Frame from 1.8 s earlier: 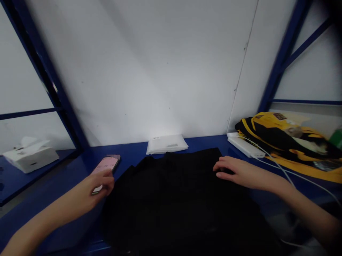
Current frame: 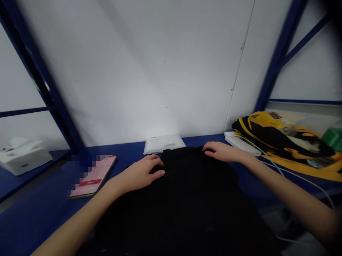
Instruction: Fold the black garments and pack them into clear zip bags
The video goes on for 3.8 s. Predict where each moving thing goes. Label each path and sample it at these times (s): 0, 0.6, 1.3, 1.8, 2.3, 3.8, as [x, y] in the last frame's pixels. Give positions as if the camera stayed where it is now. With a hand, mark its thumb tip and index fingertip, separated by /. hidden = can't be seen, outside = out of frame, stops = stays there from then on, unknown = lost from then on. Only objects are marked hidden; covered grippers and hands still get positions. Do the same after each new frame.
black garment: [184, 178] [181, 177] [184, 186] [182, 185] [178, 184] [181, 173]
left hand: [164, 172]/[164, 168] [151, 176]/[152, 175] [137, 225]/[139, 230] [139, 197]/[141, 179] [126, 209]/[127, 190] [164, 154]/[160, 154]
right hand: [206, 153]/[203, 154] [208, 145]/[209, 144] unknown

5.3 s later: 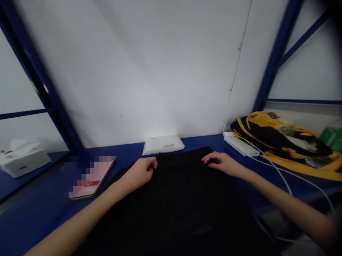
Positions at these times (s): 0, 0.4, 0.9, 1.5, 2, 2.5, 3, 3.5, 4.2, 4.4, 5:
black garment: [181, 174] [181, 174] [180, 178] [180, 178] [174, 176] [170, 175] [168, 177] [167, 176] [166, 173] [171, 171] [187, 168]
left hand: [149, 171]/[155, 170] [157, 172]/[158, 174] [130, 217]/[141, 192] [121, 213]/[128, 203] [135, 174]/[127, 183] [121, 176]/[125, 165] [159, 186]/[162, 169] [133, 181]/[131, 167] [122, 178]/[121, 166] [137, 165]/[137, 155] [174, 161]/[174, 161]
right hand: [209, 164]/[206, 165] [211, 165]/[207, 165] [253, 219]/[232, 197] [240, 195]/[235, 195] [213, 161]/[212, 161] [211, 156]/[207, 148] [165, 185]/[162, 167] [188, 169]/[185, 158] [194, 149]/[194, 154] [198, 147]/[197, 152] [201, 154]/[203, 157]

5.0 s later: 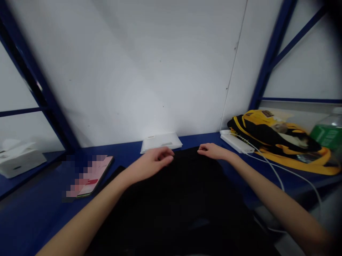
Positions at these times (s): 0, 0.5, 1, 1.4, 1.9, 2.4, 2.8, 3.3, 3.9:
black garment: [184, 165] [180, 167] [171, 162] [181, 163] [185, 161] [188, 169] [186, 168] [174, 163] [182, 136]
left hand: [172, 159]/[172, 159] [164, 169]/[153, 176] [144, 153]/[141, 151] [169, 147]/[168, 145] [214, 184]/[206, 178] [183, 187]/[185, 175] [175, 174]/[184, 169] [161, 155]/[169, 152] [149, 154]/[153, 151]
right hand: [198, 152]/[200, 154] [198, 154]/[205, 158] [193, 153]/[192, 156] [195, 155]/[191, 156] [198, 155]/[194, 154] [199, 153]/[192, 153] [196, 176]/[179, 161] [182, 165]/[171, 159] [188, 142]/[186, 137]

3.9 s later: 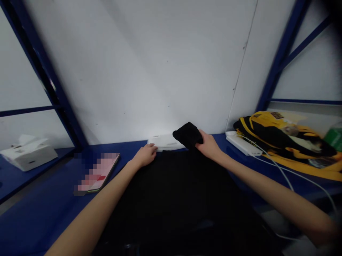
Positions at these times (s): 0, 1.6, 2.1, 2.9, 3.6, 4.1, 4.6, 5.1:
black garment: [189, 136] [169, 153] [170, 159] [166, 151] [164, 147] [165, 146] stops
left hand: [155, 153]/[159, 150] [163, 154]/[167, 154] [162, 156]/[169, 146] [156, 149]/[157, 153] [158, 149]/[158, 152] [156, 148]/[155, 152] stops
right hand: [195, 142]/[193, 137] [179, 157]/[171, 156] [181, 167]/[168, 162] [171, 157]/[164, 148] [165, 150]/[161, 144] [164, 152]/[159, 144] [165, 150]/[163, 141] [168, 154]/[172, 153]

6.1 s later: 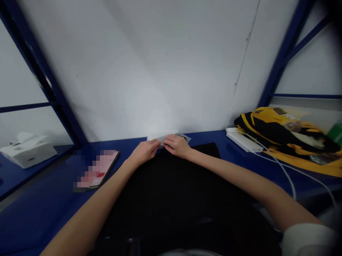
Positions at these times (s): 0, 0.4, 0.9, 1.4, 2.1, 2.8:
black garment: [168, 141] [166, 138] [167, 139] [198, 134] [204, 134] [204, 134]
clear zip bag: [168, 139] [164, 138] [167, 139] [197, 134] [205, 134] [205, 134]
left hand: [159, 147]/[158, 150] [148, 139]/[147, 142] [153, 141]/[154, 143] [158, 158]/[157, 156] [157, 159]/[153, 155] [154, 150]/[151, 149]
right hand: [165, 146]/[165, 147] [182, 135]/[181, 136] [178, 145]/[172, 135] [200, 136]/[194, 133] [210, 149]/[209, 147] [217, 143]/[209, 139]

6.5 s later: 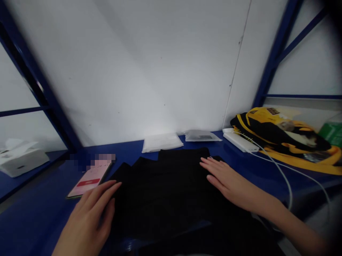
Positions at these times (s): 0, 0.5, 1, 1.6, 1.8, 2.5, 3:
black garment: [168, 196] [167, 198] [166, 198] [195, 184] [192, 187] [186, 191] [176, 180]
left hand: [116, 203]/[120, 184] [103, 213]/[109, 197] [105, 211]/[108, 186] [181, 184]/[193, 164] [185, 202]/[203, 189] [160, 177]/[162, 168] [142, 149]/[142, 144]
right hand: [210, 179]/[201, 166] [207, 195]/[199, 174] [210, 193]/[199, 175] [219, 159]/[209, 160] [220, 161]/[210, 161] [226, 156]/[222, 155] [226, 157]/[221, 156]

